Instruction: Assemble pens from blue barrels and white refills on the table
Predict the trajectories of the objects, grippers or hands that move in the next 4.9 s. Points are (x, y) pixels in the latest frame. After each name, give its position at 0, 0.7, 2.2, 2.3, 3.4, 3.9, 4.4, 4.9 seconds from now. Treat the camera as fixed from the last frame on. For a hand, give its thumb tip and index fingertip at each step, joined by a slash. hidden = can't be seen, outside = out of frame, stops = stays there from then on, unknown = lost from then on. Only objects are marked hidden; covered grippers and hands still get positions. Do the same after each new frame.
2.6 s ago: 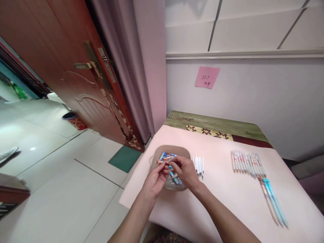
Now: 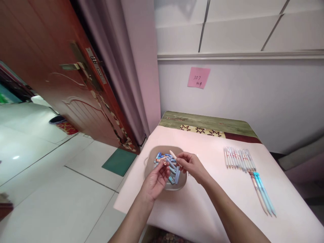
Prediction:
beige pen with orange-brown top: (164, 163) (147, 158) (158, 163) (159, 163) (150, 161) (155, 163) (159, 159) (165, 157)
beige lower pen barrel: (174, 156) hidden hidden hidden hidden (169, 160) (169, 164) (174, 162)
left hand: (164, 163)/(166, 162) (148, 158)/(148, 157) (157, 163)/(158, 162) (160, 163)/(162, 162) (152, 162)/(153, 161) (157, 163)/(159, 162) (160, 160)/(162, 158) (165, 158)/(168, 156)
right hand: (176, 159)/(175, 161) (175, 162)/(174, 165) (164, 162)/(162, 164) (167, 162)/(165, 164) (173, 166)/(175, 167) (175, 162)/(175, 161) (199, 159)/(197, 162) (200, 163)/(202, 169)

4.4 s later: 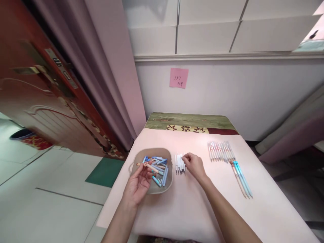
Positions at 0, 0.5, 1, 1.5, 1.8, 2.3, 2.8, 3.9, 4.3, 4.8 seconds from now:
beige pen with orange-brown top: (143, 165) (149, 162) (147, 164) (147, 166) (149, 167) (151, 168) (155, 167) (156, 169) stops
beige lower pen barrel: (153, 169) (159, 166) (157, 166) (156, 169) (156, 173) (165, 165) hidden hidden hidden hidden
white pen refill: hidden (183, 163) (180, 163) (164, 175) hidden hidden hidden hidden hidden hidden
left hand: (144, 166)/(145, 164) (149, 163)/(152, 161) (148, 163)/(150, 162) (147, 166)/(150, 164) (148, 166)/(150, 164) (151, 166)/(154, 165) (149, 166)/(151, 164) (155, 167)/(156, 165) (153, 165)/(154, 164) (156, 166)/(157, 164)
right hand: (183, 158)/(182, 162) (186, 162)/(188, 168) (176, 166)/(177, 165) (164, 176)/(159, 172) (162, 174)/(156, 164) (165, 168)/(162, 164) (165, 171)/(164, 171) (163, 172)/(163, 175) (163, 175)/(165, 173) (166, 172)/(166, 180)

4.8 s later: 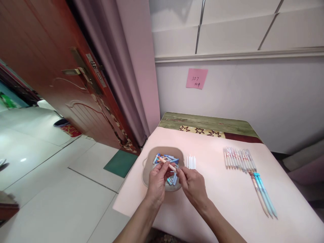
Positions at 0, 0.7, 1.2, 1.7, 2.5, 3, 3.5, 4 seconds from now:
beige pen with orange-brown top: (171, 166) (173, 166) (187, 165) (188, 166) (188, 173) (196, 183) (249, 188) (262, 188)
left hand: (170, 162)/(171, 161) (174, 163)/(175, 163) (159, 156)/(162, 157) (166, 158)/(163, 159) (177, 158)/(175, 154) (187, 166)/(183, 162) (203, 182)/(198, 173) (198, 184)/(194, 179)
right hand: (179, 170)/(178, 178) (176, 171)/(177, 178) (188, 168)/(186, 170) (188, 171)/(186, 173) (190, 181)/(188, 182) (195, 187)/(193, 188) (243, 192)/(241, 191) (259, 194)/(258, 196)

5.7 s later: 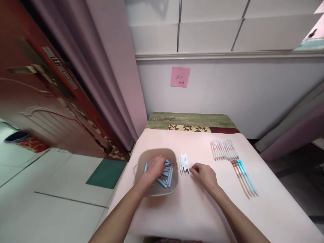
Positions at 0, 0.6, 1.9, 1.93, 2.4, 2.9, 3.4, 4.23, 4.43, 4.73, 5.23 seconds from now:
beige pen with orange-brown top: hidden hidden hidden hidden (135, 167) (133, 166) (152, 167) (141, 168) (140, 169) (142, 169) (152, 167)
left hand: (163, 167)/(165, 166) (149, 167)/(151, 169) (158, 169)/(158, 171) (158, 168)/(158, 170) (135, 167)/(134, 167) (131, 168)/(132, 166) (150, 164)/(153, 166) (140, 167)/(141, 167) (139, 168)/(140, 168) (140, 167)/(142, 168) (150, 165)/(153, 165)
right hand: (192, 169)/(193, 172) (190, 165)/(191, 168) (181, 162)/(181, 166) (180, 162)/(180, 165) (165, 171)/(164, 172) (162, 170)/(161, 169) (162, 170)/(160, 170) (168, 169)/(167, 170) (165, 175)/(166, 174) (165, 176)/(165, 175) (158, 166)/(160, 168)

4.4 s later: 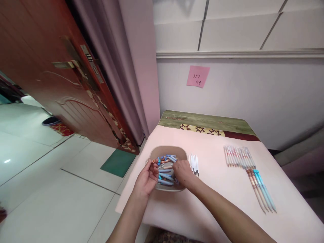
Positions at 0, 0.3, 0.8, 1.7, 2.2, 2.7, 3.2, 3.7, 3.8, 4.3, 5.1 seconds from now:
beige pen with orange-brown top: (153, 161) (155, 162) (165, 161) (168, 163) (162, 161) (166, 164) (150, 159) (148, 160) (146, 159) (165, 163) (170, 158)
beige lower pen barrel: hidden hidden hidden hidden (172, 166) (170, 165) (169, 164) (167, 163) (168, 156) (182, 158) (175, 164)
left hand: (152, 161)/(154, 160) (153, 160)/(155, 161) (163, 159)/(165, 160) (168, 163)/(170, 162) (158, 159)/(161, 158) (166, 164)/(167, 161) (148, 159)/(152, 158) (148, 159)/(149, 159) (147, 160)/(149, 160) (169, 162)/(171, 163) (169, 158)/(172, 157)
right hand: (175, 172)/(176, 171) (175, 172)/(175, 171) (172, 161)/(173, 164) (170, 167)/(172, 167) (197, 157)/(198, 161) (173, 165)/(174, 168) (173, 166)/(172, 166) (172, 161)/(172, 163) (171, 159)/(171, 159) (181, 160)/(183, 159) (200, 164)/(202, 169)

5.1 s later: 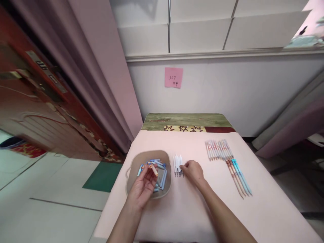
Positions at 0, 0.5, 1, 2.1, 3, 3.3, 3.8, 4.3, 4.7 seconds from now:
beige pen with orange-brown top: (149, 167) (151, 170) (149, 171) (154, 173) (153, 173) (154, 175) stops
beige lower pen barrel: (155, 171) (156, 171) (155, 172) (164, 173) hidden hidden hidden hidden hidden
white pen refill: (181, 165) (183, 163) (167, 174) hidden hidden hidden hidden hidden hidden
left hand: (148, 167)/(150, 165) (148, 169)/(149, 168) (149, 171)/(149, 169) (153, 171)/(156, 172) (150, 170)/(151, 170) (152, 172)/(153, 171) stops
right hand: (184, 166)/(185, 170) (182, 161)/(181, 165) (164, 177)/(162, 174) (164, 175)/(161, 171) (165, 178)/(162, 175) (162, 177)/(164, 176) (161, 178)/(161, 176) (164, 178)/(165, 180) (164, 179)/(166, 180)

